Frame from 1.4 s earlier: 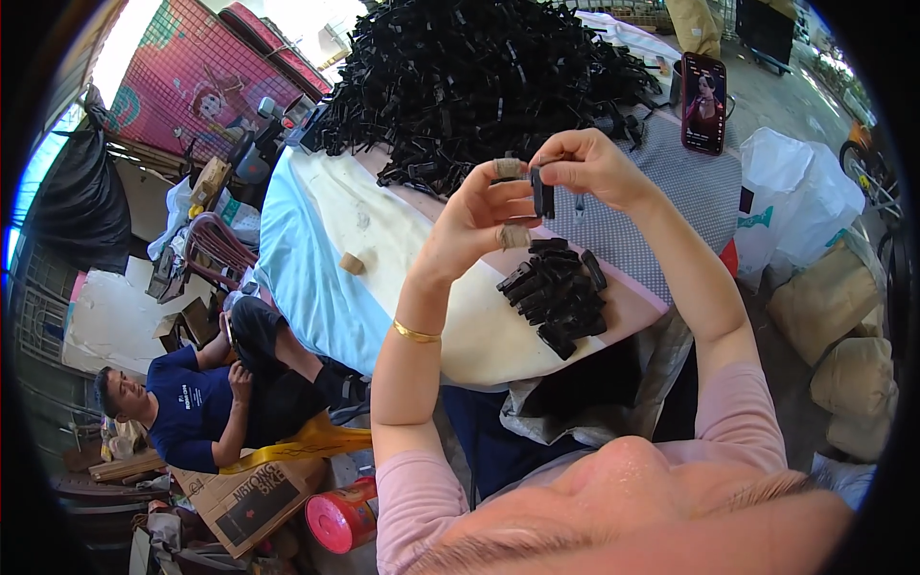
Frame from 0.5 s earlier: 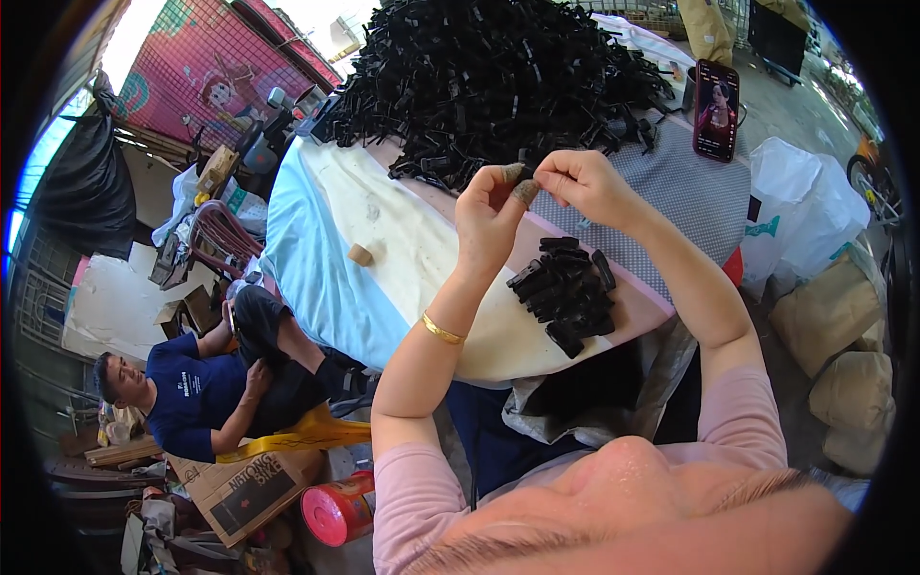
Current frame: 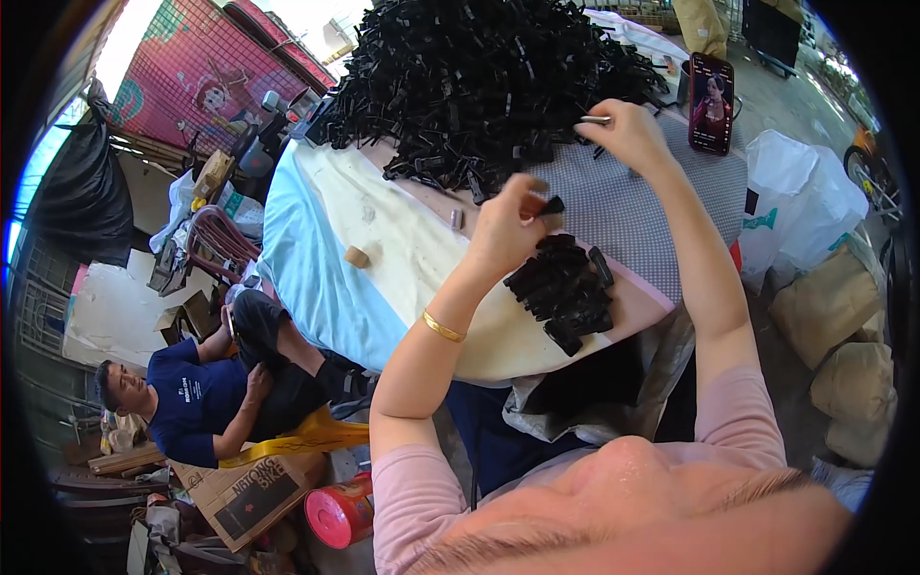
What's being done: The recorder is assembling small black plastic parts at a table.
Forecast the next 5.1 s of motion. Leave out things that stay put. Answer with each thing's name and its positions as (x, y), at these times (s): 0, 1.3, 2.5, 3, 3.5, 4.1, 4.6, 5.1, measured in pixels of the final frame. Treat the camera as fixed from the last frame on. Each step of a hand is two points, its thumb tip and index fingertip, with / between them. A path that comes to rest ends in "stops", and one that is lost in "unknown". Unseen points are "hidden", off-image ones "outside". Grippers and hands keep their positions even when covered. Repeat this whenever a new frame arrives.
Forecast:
thin metal trimming tool: (597, 119) (533, 176) (551, 159) (557, 170) (536, 175) (564, 152) (581, 139) (548, 168)
small black plastic part: (549, 208) (565, 224) (565, 224) (565, 224) (565, 224) (565, 224) hidden hidden
small black plastic part: hidden (511, 175) (538, 188) (541, 189) (520, 173) (541, 204) (562, 222) hidden
left hand: (556, 220)/(542, 197) (532, 189)/(503, 158) (545, 219)/(516, 152) (542, 206)/(538, 199) (528, 185)/(521, 174) (552, 214)/(531, 182) (544, 201)/(538, 180) (536, 194)/(513, 148)
right hand: (581, 129)/(592, 119) (532, 167)/(525, 181) (537, 176)/(532, 166) (544, 184)/(531, 177) (539, 172)/(536, 180) (569, 156)/(573, 149) (578, 146)/(575, 138) (529, 181)/(538, 187)

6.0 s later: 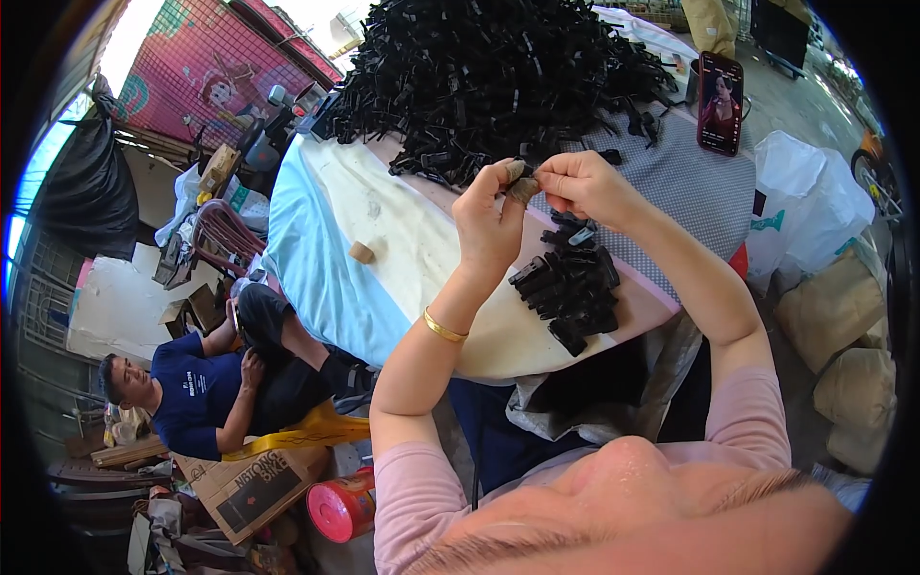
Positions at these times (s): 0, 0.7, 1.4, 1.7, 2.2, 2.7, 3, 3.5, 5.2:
thin metal trimming tool: (538, 172) (548, 170) (543, 177) (536, 172) (576, 160) (604, 153) (563, 180) (542, 167) (546, 167)
small black plastic part: (522, 174) (539, 184) (520, 177) (517, 177) (517, 181) hidden hidden hidden hidden
small black plastic part: hidden hidden hidden hidden hidden (597, 160) (537, 192) (518, 175) (526, 178)
left hand: (524, 185)/(514, 171) (534, 183)/(536, 160) (535, 189)/(521, 168) (534, 188)/(521, 168) (532, 187)/(518, 172) (577, 236)/(577, 201) (515, 174)/(539, 172) (530, 186)/(516, 166) (533, 193)/(523, 186)
right hand: (538, 179)/(536, 196) (536, 183)/(543, 170) (540, 180)/(537, 188) (539, 180)/(534, 185) (537, 173)/(531, 183) (614, 163)/(610, 151) (560, 193)/(532, 173) (548, 165)/(538, 167) (547, 165)/(538, 165)

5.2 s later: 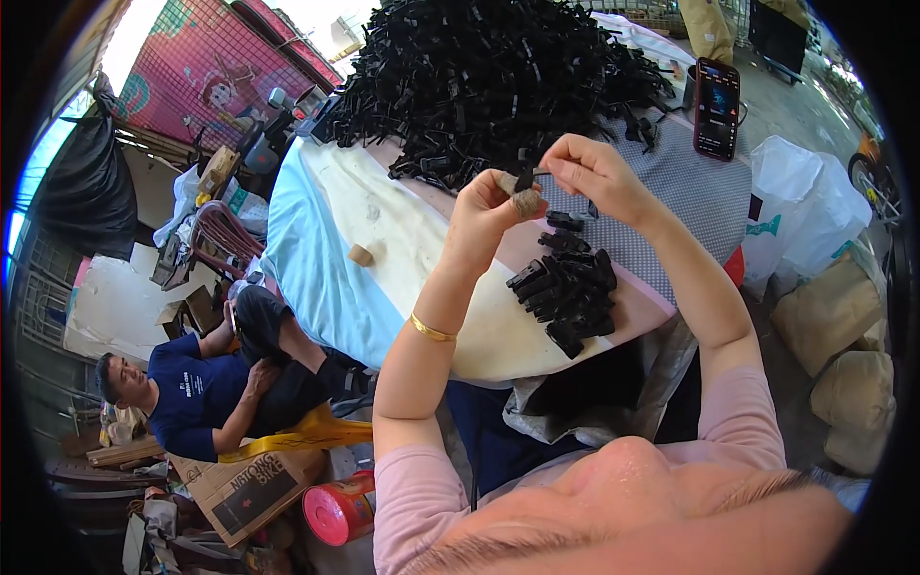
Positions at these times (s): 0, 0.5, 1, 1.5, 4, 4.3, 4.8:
thin metal trimming tool: (545, 171) (574, 155) (596, 142) (636, 143) hidden (537, 179) (562, 159)
small black plastic part: (525, 181) (521, 182) (550, 199) hidden hidden hidden hidden
small black plastic part: hidden hidden hidden (618, 139) (510, 179) (525, 181) (546, 190)
left hand: (532, 196)/(522, 189) (529, 193)/(519, 183) (558, 213)/(546, 181) (579, 244)/(579, 212) (521, 186)/(508, 165) (535, 199)/(509, 153) (534, 220)/(524, 162)
right hand: (545, 169)/(537, 169) (537, 182)/(540, 192) (598, 150)/(596, 137) (633, 154)/(631, 146) (527, 178)/(521, 187) (525, 192)/(527, 172) (551, 170)/(542, 163)

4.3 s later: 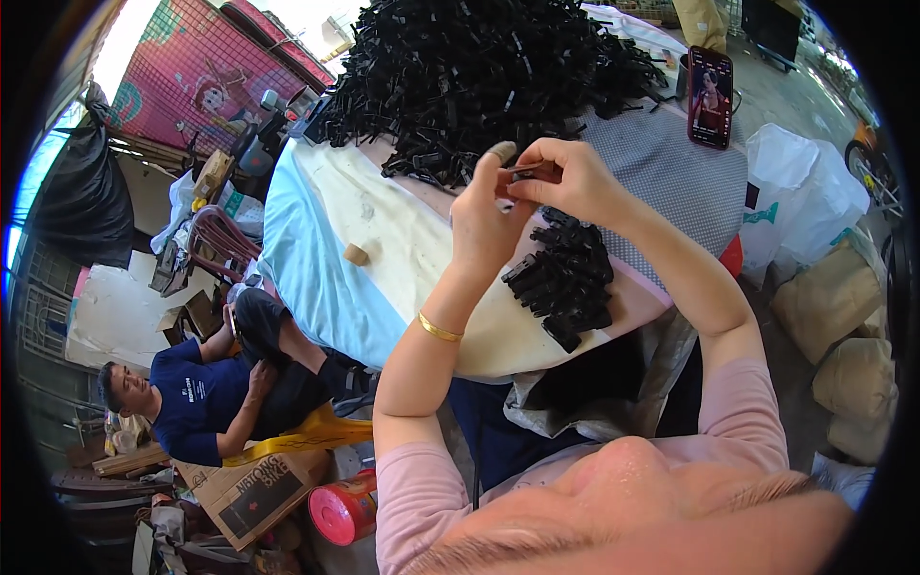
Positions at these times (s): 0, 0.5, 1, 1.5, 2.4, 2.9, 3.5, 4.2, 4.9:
thin metal trimming tool: (529, 172) (554, 152) (536, 160) (536, 162) (535, 165) (517, 172) (516, 167) (543, 177) hidden
small black plastic part: (517, 175) (538, 184) (526, 172) (514, 172) hidden hidden hidden hidden hidden
small black plastic part: hidden hidden hidden hidden (513, 159) (498, 170) (501, 172) (539, 207) (514, 168)
left hand: (528, 193)/(500, 148) (527, 214)/(515, 156) (520, 182)/(511, 171) (515, 182)/(508, 172) (536, 206)/(502, 140) (522, 182)/(507, 159) (517, 180)/(504, 160) (539, 224)/(529, 189) (523, 183)/(511, 166)
right hand: (517, 186)/(519, 167) (543, 163)/(533, 157) (538, 155)/(534, 159) (525, 174)/(529, 182) (518, 177)/(517, 166) (521, 169)/(512, 175) (520, 171)/(513, 176) (538, 191)/(526, 184) (531, 173)/(532, 178)

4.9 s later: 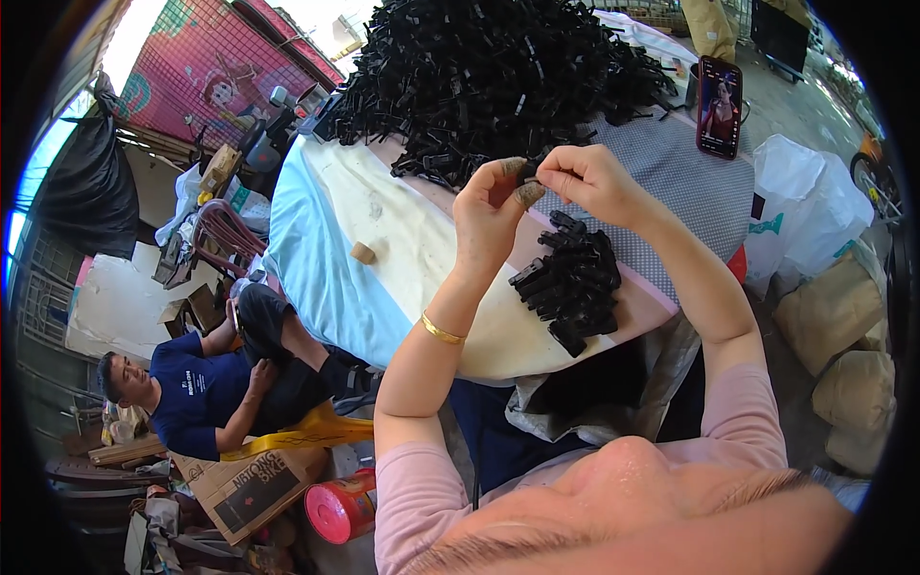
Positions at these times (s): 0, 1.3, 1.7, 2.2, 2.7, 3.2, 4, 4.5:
small black plastic part: (526, 171) (575, 217) hidden hidden hidden hidden hidden hidden
small black plastic part: hidden (513, 163) (523, 168) (523, 167) (522, 171) (518, 176) (543, 186) (534, 181)
left hand: (534, 186)/(522, 169) (535, 193)/(481, 139) (544, 192)/(506, 138) (534, 184)/(523, 147) (533, 185)/(522, 156) (532, 186)/(503, 151) (543, 206)/(541, 193) (534, 194)/(529, 188)

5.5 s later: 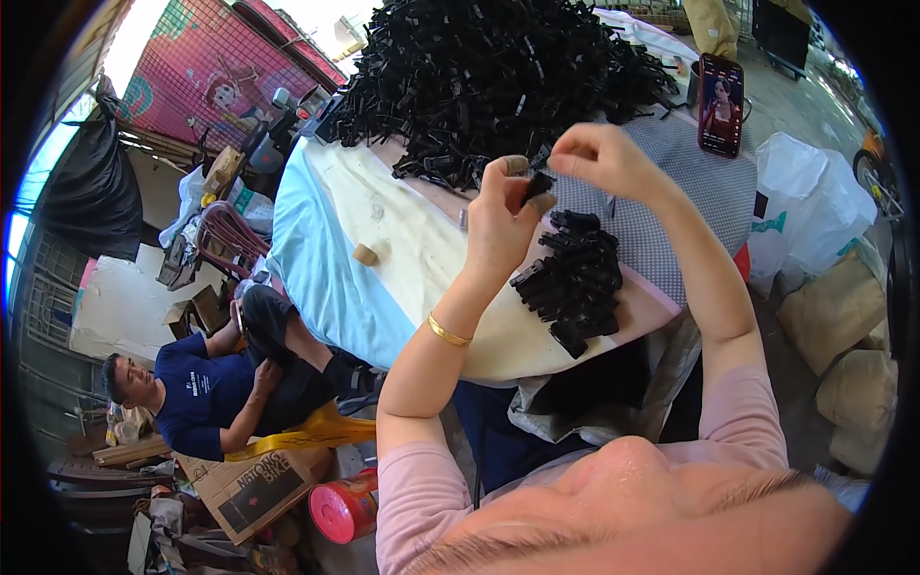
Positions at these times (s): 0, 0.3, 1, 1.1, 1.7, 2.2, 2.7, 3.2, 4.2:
thin metal trimming tool: (556, 156) (557, 154) (553, 160) (550, 171) (558, 154) (540, 166) (532, 176) (552, 163) (530, 171)
small black plastic part: (538, 187) (553, 192) (583, 205) (583, 205) hidden hidden hidden hidden hidden
small black plastic part: hidden hidden (521, 160) (522, 171) (542, 173) (522, 169) (524, 172) (500, 168) (516, 176)
left hand: (547, 199)/(528, 176) (592, 262)/(594, 234) (494, 167)/(500, 160) (500, 172)/(513, 166) (533, 190)/(529, 172) (525, 187)/(522, 175) (524, 188)/(516, 172) (487, 168)/(491, 143) (532, 187)/(515, 167)
right hand: (558, 160)/(557, 155) (558, 158)/(534, 129) (545, 172)/(536, 147) (540, 180)/(529, 153) (544, 166)/(531, 149) (544, 166)/(540, 163) (537, 177)/(539, 185) (540, 177)/(542, 166) (537, 175)/(529, 187)

